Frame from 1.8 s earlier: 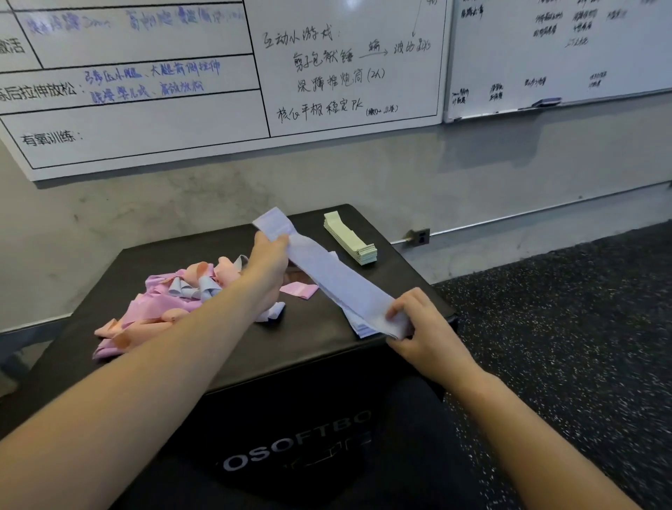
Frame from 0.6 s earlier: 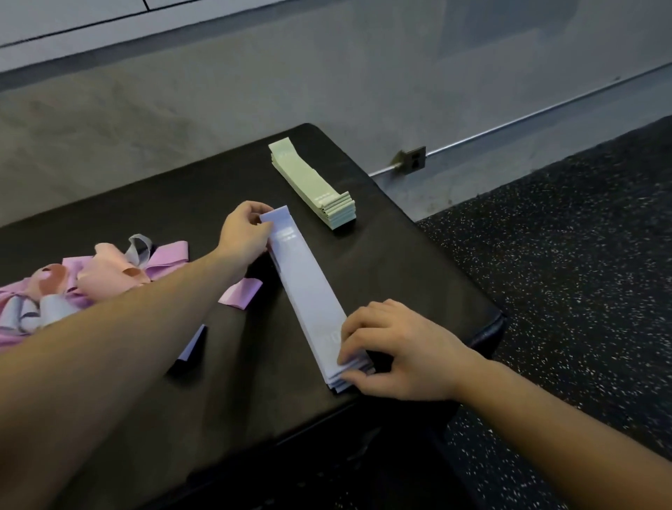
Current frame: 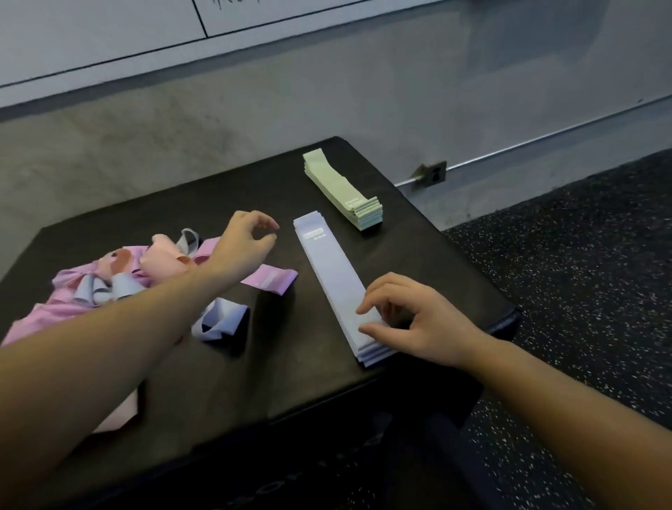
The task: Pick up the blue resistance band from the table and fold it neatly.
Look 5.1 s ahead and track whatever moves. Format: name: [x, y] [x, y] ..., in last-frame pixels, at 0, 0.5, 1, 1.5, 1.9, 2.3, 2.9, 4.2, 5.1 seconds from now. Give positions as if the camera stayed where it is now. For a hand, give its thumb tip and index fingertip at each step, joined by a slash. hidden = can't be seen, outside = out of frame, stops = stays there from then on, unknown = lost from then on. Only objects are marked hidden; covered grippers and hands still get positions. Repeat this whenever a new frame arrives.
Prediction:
blue resistance band: [108, 288] [108, 288] [108, 288] [88, 291] [91, 308] [102, 245] [133, 278] [166, 372] [163, 499]
left hand: [274, 232]/[278, 225] [136, 317]/[143, 307] [96, 341]/[96, 333] [94, 347]/[97, 347] [96, 346]/[78, 325] [97, 349]/[106, 335] [83, 264]/[111, 268] [133, 355]/[128, 344] [219, 402]/[195, 381]
right hand: [361, 326]/[360, 312] [242, 325]/[230, 324] [112, 316]/[89, 321] [101, 305]/[100, 282] [114, 306]/[122, 316] [126, 253]/[116, 252] [151, 271]/[141, 277] [199, 309]/[188, 335] [223, 383]/[171, 318]

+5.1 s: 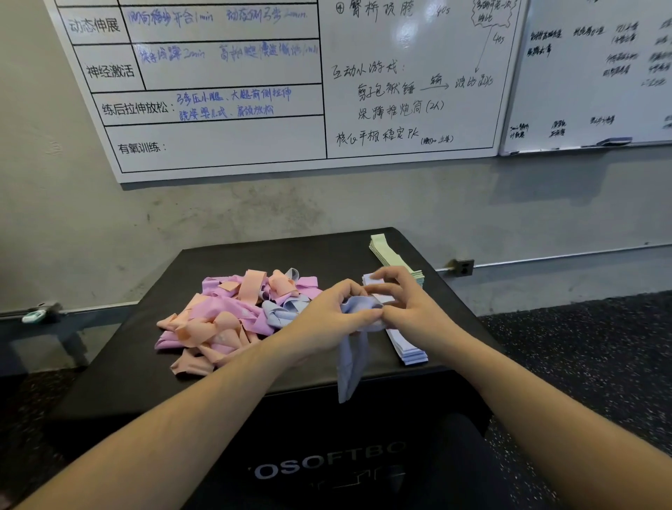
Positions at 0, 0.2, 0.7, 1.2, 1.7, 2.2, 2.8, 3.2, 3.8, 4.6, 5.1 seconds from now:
blue resistance band: [355, 339] [348, 342] [354, 342] [359, 333] [377, 322] [370, 318] [379, 322] [371, 312] [373, 307] [362, 315] [356, 318]
left hand: [380, 309]/[370, 304] [377, 313]/[365, 307] [358, 306]/[352, 294] [359, 299]/[360, 296] [355, 293]/[359, 290] [346, 279]/[350, 278] [343, 283]/[342, 279] [331, 284]/[331, 280] [318, 277]/[322, 274] [300, 277]/[303, 272] [293, 281]/[294, 277]
right hand: [376, 309]/[368, 281] [370, 307]/[358, 299] [374, 316]/[371, 310] [380, 320]/[392, 307] [384, 337]/[397, 331] [396, 329]/[381, 316] [393, 332]/[395, 333] [412, 332]/[420, 329] [405, 302]/[404, 309] [389, 319]/[395, 315] [400, 341]/[397, 313]

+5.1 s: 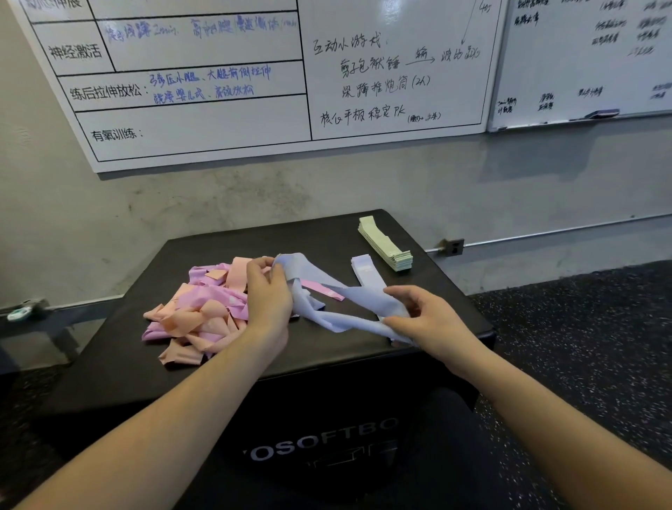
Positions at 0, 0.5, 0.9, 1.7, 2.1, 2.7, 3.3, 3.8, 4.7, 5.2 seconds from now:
blue resistance band: [341, 300] [352, 298] [338, 298] [348, 298] [361, 303] [380, 295] [375, 312] [380, 287] [379, 295] [380, 301]
left hand: [276, 265]/[276, 261] [288, 264]/[288, 260] [277, 270]/[279, 267] [275, 273]/[277, 269] [302, 259]/[303, 255] [323, 269]/[327, 263] [302, 268]/[304, 264] [319, 254]/[318, 250] [365, 253]/[363, 252] [363, 258]/[363, 257]
right hand: [385, 321]/[382, 293] [402, 290]/[401, 295] [386, 313]/[399, 310] [405, 321]/[395, 310] [419, 332]/[410, 333] [440, 311]/[455, 317] [426, 318]/[429, 306] [451, 331]/[437, 315] [400, 319]/[394, 312] [399, 331]/[394, 325]

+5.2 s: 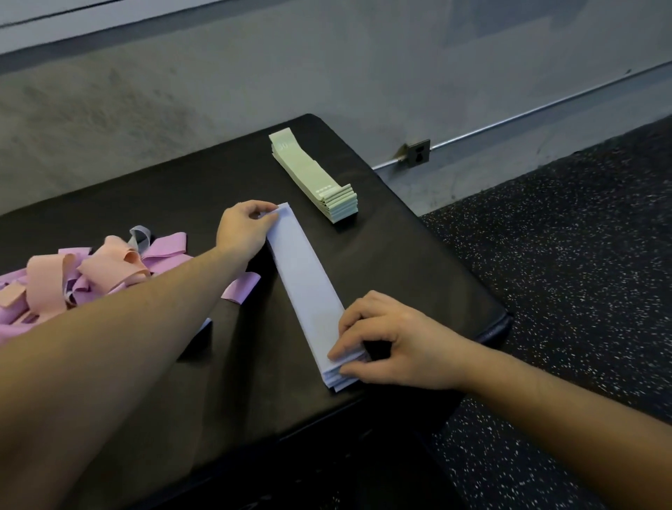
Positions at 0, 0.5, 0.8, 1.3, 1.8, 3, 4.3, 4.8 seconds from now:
blue resistance band: [310, 289] [303, 364] stops
blue resistance band: [180, 326] [180, 326] [180, 326] [180, 326] [166, 314] [189, 309] outside outside
left hand: [274, 209]/[275, 206] [250, 212]/[253, 209] [173, 247]/[183, 242] [102, 358]/[108, 344] [113, 364]/[108, 350] [118, 351]/[119, 333] unknown
right hand: [341, 365]/[331, 353] [346, 337]/[338, 314] [328, 308]/[317, 299] [182, 343]/[162, 303] [176, 329]/[141, 301] [136, 276]/[152, 260] unknown

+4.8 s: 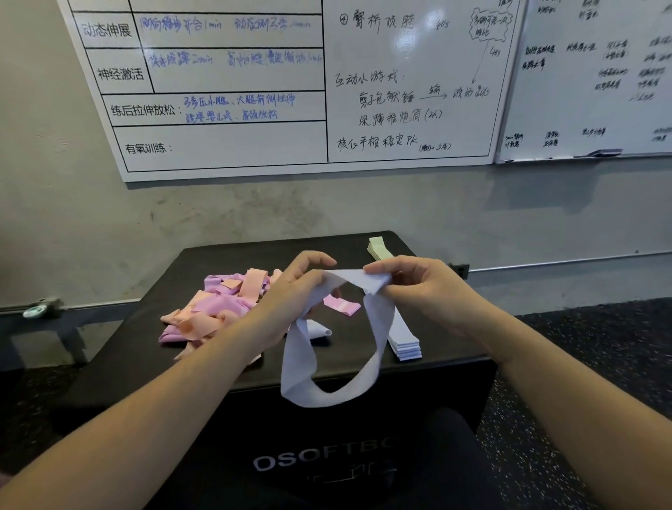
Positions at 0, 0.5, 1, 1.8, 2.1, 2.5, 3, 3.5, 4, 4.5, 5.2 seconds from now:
blue resistance band: [336, 331] [347, 329] [380, 306] [388, 269] [389, 286] [389, 305] [387, 308] [386, 312] stops
right hand: [382, 290]/[366, 273] [392, 258]/[382, 253] [384, 249]/[373, 240] [409, 289]/[406, 271] [407, 309]/[409, 307] [407, 326]/[402, 325] [414, 338]/[396, 325] [408, 330]/[401, 329] [402, 330]/[401, 330] [406, 317]/[409, 309] [402, 312]/[404, 303]

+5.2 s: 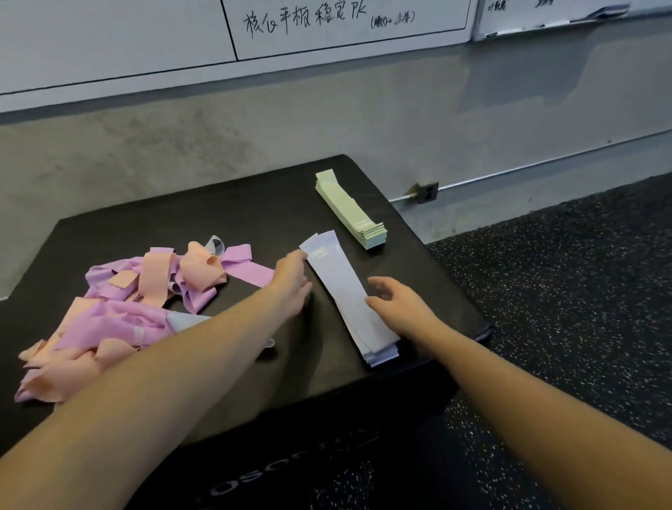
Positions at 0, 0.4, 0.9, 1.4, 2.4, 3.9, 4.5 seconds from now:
blue resistance band: [189, 322] [189, 322] [189, 322] [231, 337] [259, 290] [297, 303] [304, 321]
left hand: [309, 260]/[296, 261] [309, 231]/[306, 234] [305, 220]/[304, 223] [225, 305]/[228, 294] [267, 282]/[270, 261] [243, 240]/[229, 249] [254, 306]/[264, 296]
right hand: [367, 296]/[369, 277] [348, 253]/[346, 234] [334, 248]/[325, 232] [238, 357]/[229, 317] [262, 269]/[271, 266] [342, 303]/[340, 270] [372, 220]/[359, 245]

